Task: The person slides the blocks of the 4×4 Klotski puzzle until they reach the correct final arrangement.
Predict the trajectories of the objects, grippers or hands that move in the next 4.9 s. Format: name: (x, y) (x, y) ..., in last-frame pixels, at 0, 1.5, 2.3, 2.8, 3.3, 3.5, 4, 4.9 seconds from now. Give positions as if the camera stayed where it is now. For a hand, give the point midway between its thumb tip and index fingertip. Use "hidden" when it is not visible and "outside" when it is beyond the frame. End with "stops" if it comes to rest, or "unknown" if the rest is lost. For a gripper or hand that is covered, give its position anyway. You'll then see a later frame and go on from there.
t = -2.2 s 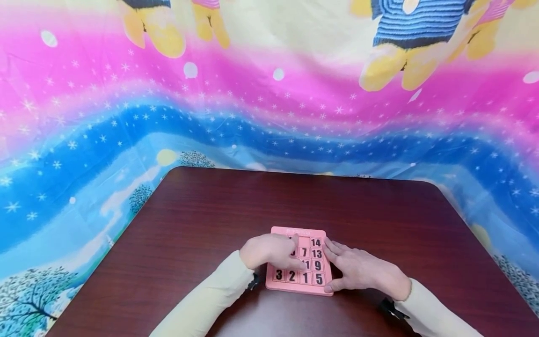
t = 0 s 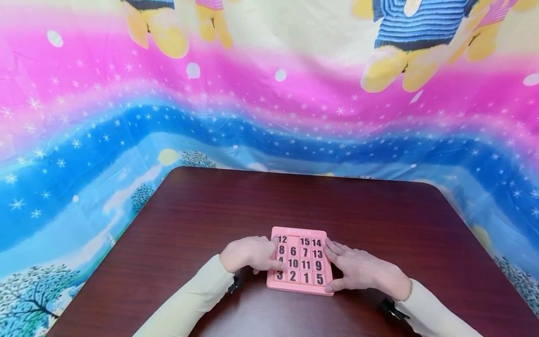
pink tile number 12: (282, 240) (293, 241) stops
left hand: (282, 264) (294, 261) (290, 274) (289, 273) (289, 265) (289, 262) (289, 283) (290, 287)

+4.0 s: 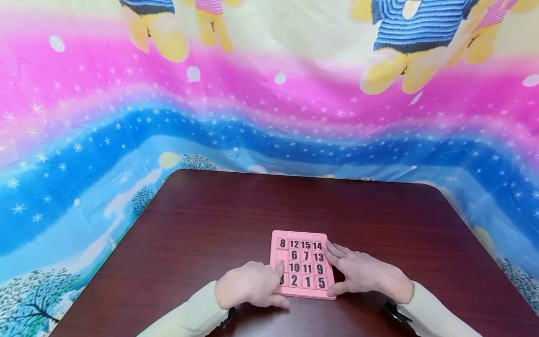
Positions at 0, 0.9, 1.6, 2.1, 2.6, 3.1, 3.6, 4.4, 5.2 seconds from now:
pink tile number 4: (281, 267) (282, 265) (282, 255) stops
pink tile number 3: (281, 280) (281, 280) (281, 280) (281, 279) (281, 278) (281, 278) (282, 268) stops
left hand: (290, 285) (291, 289) (291, 277) (290, 299) (289, 310) (289, 307) (289, 294) (303, 306) (299, 306)

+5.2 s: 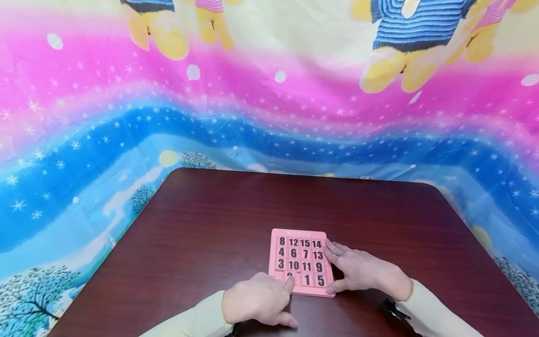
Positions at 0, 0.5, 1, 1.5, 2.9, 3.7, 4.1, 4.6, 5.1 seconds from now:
pink tile number 1: (307, 280) (307, 280) (307, 280) (307, 279) (295, 278) (295, 278) (295, 278) hidden hidden
pink tile number 5: (320, 281) (320, 281) (320, 281) (320, 281) (320, 281) (315, 280) (307, 279) stops
left hand: (299, 304) (289, 302) (305, 304) (316, 301) (315, 302) (319, 306) (311, 304) (320, 287) (322, 290)

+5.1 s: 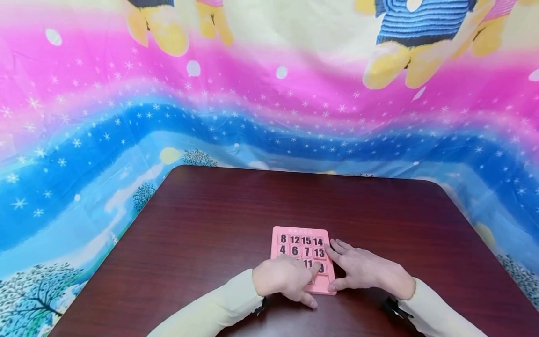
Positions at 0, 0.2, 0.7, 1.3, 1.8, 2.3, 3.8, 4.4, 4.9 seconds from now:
pink tile number 14: (318, 242) (318, 242) (318, 242) (318, 242) (318, 242) (318, 242) (319, 250) stops
pink tile number 13: (319, 253) (319, 253) (319, 253) (319, 253) (320, 259) (320, 266) stops
left hand: (323, 288) (323, 294) (324, 299) (321, 269) (321, 278) (323, 285) (323, 266) (318, 263) (311, 259)

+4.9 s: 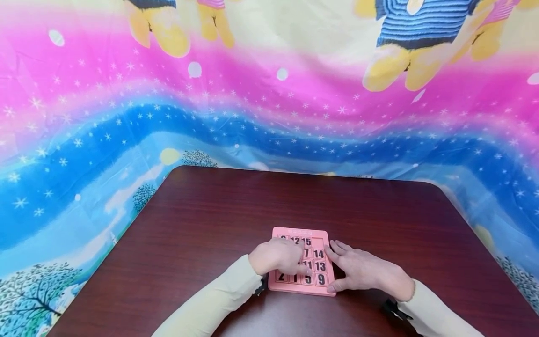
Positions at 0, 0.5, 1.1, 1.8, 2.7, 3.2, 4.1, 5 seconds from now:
pink tile number 15: (307, 242) (315, 243) stops
pink tile number 12: (295, 241) (295, 241) (295, 241) (296, 241) (307, 242) stops
pink tile number 8: (283, 239) (283, 239) (283, 239) (283, 239) (283, 239) (283, 240) (294, 241) (295, 241)
left hand: (311, 260) (320, 260) (316, 263) (300, 259) (314, 262) (293, 256) (293, 259) (292, 273)

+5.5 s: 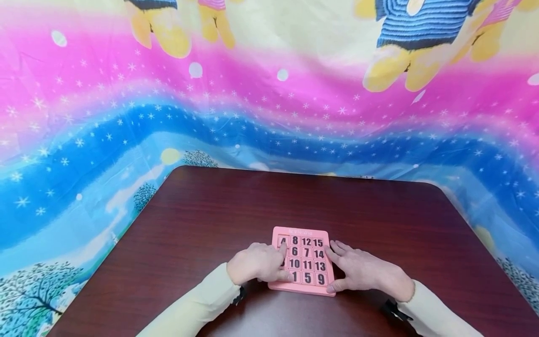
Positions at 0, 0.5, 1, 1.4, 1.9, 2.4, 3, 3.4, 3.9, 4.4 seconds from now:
pink tile number 3: (282, 263) (282, 263) (283, 264) (283, 253) stops
pink tile number 2: (282, 277) (282, 277) (282, 277) (282, 277) (282, 277) (283, 276) (283, 272) (283, 265) stops
left hand: (292, 263) (288, 268) (290, 286) (290, 276) (290, 284) (289, 305) (287, 295) (288, 284) (290, 291) (300, 294)

